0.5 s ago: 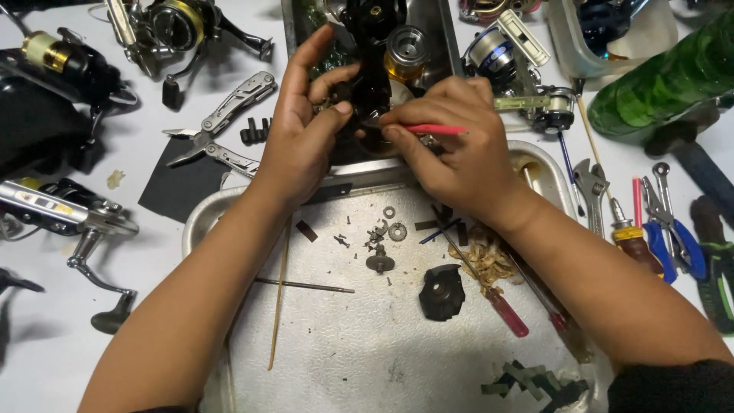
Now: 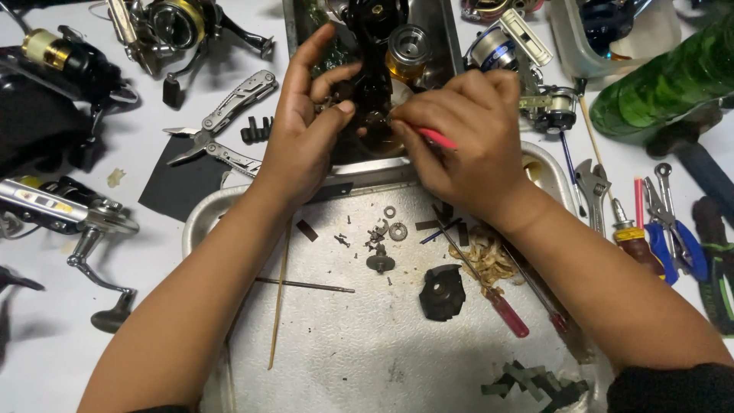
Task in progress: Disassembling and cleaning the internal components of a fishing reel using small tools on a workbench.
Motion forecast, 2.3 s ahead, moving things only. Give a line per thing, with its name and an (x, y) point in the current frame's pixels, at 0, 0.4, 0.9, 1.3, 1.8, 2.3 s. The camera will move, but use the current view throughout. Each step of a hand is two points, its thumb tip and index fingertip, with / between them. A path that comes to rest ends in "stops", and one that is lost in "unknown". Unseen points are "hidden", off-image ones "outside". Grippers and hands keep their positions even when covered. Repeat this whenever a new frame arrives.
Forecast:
small pink-handled brush: (422, 132) (423, 127) (420, 128) (419, 133) (437, 123) (439, 129)
left hand: (352, 103)/(326, 30) (350, 96)/(318, 28) (345, 89)/(318, 30) (344, 91)/(323, 34) (359, 105)/(326, 28) (351, 120)/(321, 30)
right hand: (393, 123)/(395, 118) (393, 131)/(392, 123) (389, 129)/(382, 112) (388, 131)/(376, 120) (410, 123)/(402, 118) (406, 128)/(399, 121)

